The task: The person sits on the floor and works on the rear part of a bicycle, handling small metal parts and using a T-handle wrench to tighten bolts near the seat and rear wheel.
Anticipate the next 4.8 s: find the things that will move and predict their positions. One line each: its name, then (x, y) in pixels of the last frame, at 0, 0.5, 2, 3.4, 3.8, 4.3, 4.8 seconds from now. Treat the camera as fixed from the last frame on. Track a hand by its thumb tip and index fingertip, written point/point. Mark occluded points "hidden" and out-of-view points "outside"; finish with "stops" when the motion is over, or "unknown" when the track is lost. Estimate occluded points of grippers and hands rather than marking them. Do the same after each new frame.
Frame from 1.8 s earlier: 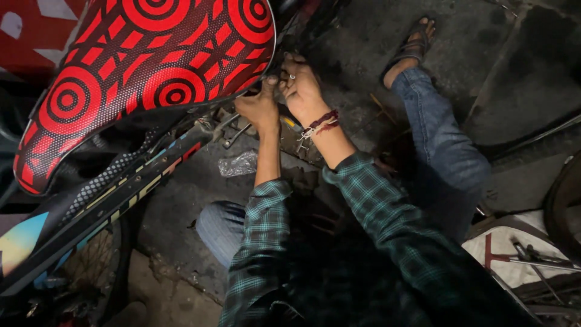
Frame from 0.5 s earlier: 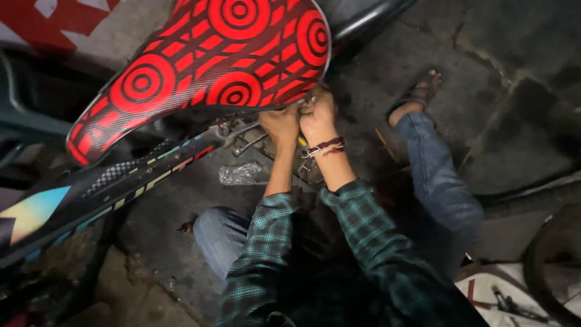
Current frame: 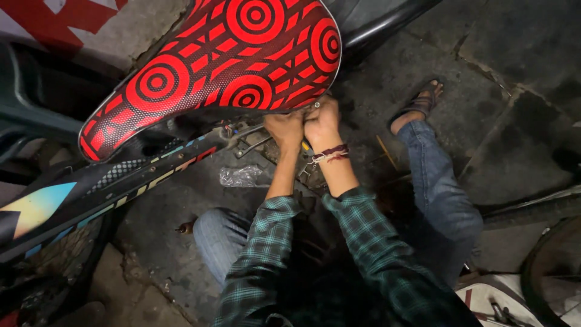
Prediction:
small silver nuts and washers: (316, 104) hidden hidden hidden (341, 167) stops
left hand: (298, 104)/(286, 93) (304, 104)/(294, 96) (307, 100)/(294, 97) (304, 97)/(289, 100) (299, 99)/(284, 102) (302, 98)/(280, 109) (305, 98)/(285, 101)
right hand: (316, 92)/(318, 88) (320, 91)/(321, 88) (321, 71)/(317, 69) (325, 72)/(317, 67) (344, 154)/(337, 152) (344, 173)/(335, 155) (340, 169)/(334, 156)

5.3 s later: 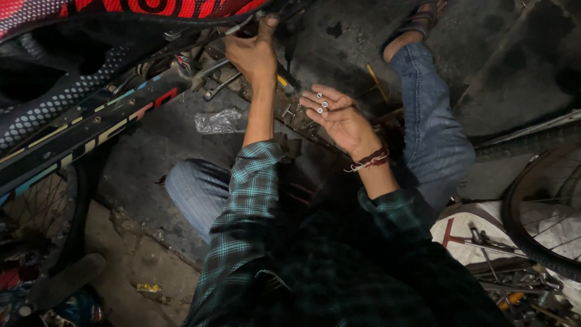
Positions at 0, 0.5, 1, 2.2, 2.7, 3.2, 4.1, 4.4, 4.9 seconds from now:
small silver nuts and washers: (322, 104) (319, 99) (325, 101) (294, 10) hidden hidden (318, 54) (320, 58) (308, 63)
right hand: (323, 112)/(314, 87) (324, 104)/(311, 88) (320, 106)/(316, 96) (292, 4)/outside (291, 7)/outside outside (333, 46)/(318, 24) (326, 57)/(314, 28) (308, 37)/(305, 28)

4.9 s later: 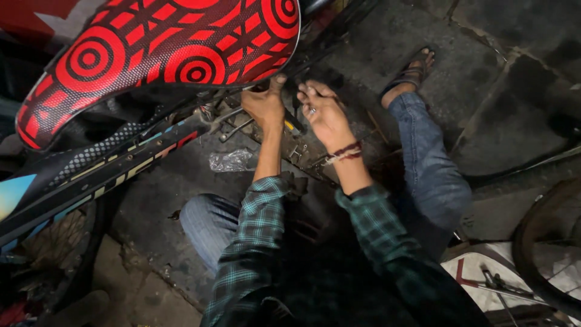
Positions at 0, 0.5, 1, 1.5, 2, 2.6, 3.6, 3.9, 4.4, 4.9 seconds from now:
small silver nuts and washers: (311, 111) (294, 88) (291, 82) (325, 130) hidden hidden hidden hidden hidden hidden
left hand: (283, 72)/(267, 74) (281, 72)/(266, 79) (281, 73)/(267, 83) (281, 73)/(268, 76) (277, 74)/(264, 91) (267, 98)/(260, 101) (279, 77)/(256, 71) (283, 77)/(267, 77) stops
right hand: (310, 91)/(309, 83) (299, 61)/(300, 60) (294, 64)/(296, 60) (330, 117)/(329, 112) (363, 122)/(360, 121) (314, 113)/(313, 111) (296, 64)/(297, 61) stops

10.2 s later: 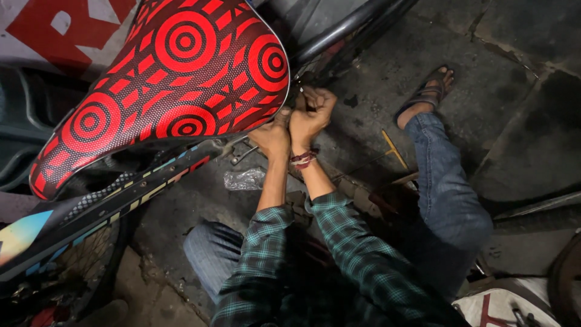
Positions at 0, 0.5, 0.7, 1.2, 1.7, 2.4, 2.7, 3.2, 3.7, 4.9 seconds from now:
small metal nut: (301, 90) (304, 89) (301, 91) (301, 89) (301, 89) (304, 90) (302, 90) (298, 91) (299, 88) (308, 103)
left hand: (287, 105)/(274, 106) (287, 104)/(271, 106) (287, 104)/(271, 108) (286, 103)/(273, 109) (287, 104)/(274, 112) (284, 104)/(273, 121) (285, 104)/(274, 113) (282, 109)/(261, 101) (281, 106)/(257, 100) (277, 106)/(265, 108)
right hand: (302, 94)/(315, 90) (306, 91)/(309, 88) (304, 93)/(305, 89) (301, 94)/(304, 88) (302, 94)/(304, 90) (303, 94)/(306, 90) (302, 95)/(306, 91) (300, 93)/(302, 91) (300, 90)/(304, 86) (309, 102)/(315, 94)

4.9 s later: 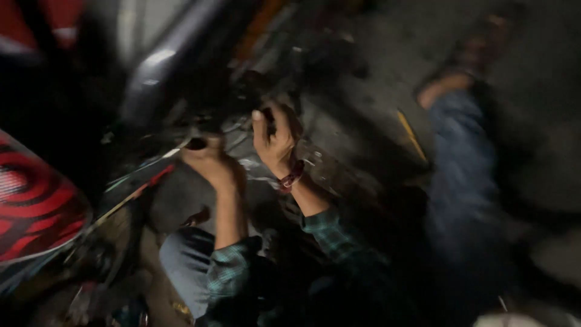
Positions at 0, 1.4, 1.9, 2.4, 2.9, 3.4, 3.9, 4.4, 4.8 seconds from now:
yellow T-handle wrench: (411, 137) (357, 191) (354, 162) (351, 162) stops
left hand: (213, 125)/(202, 125) (229, 117)/(206, 115) (228, 117)/(209, 118) (230, 116)/(212, 119) (230, 116)/(214, 120) (227, 118)/(204, 115) (228, 116)/(208, 116) (227, 114)/(201, 112) (225, 114)/(203, 111)
right hand: (261, 110)/(269, 98) (379, 231)/(383, 226) (369, 204)/(375, 204) (367, 203)/(373, 205) (365, 204)/(370, 206) (361, 197)/(363, 192) (374, 197)/(381, 196) (368, 206)/(381, 182) (373, 195)/(377, 187)

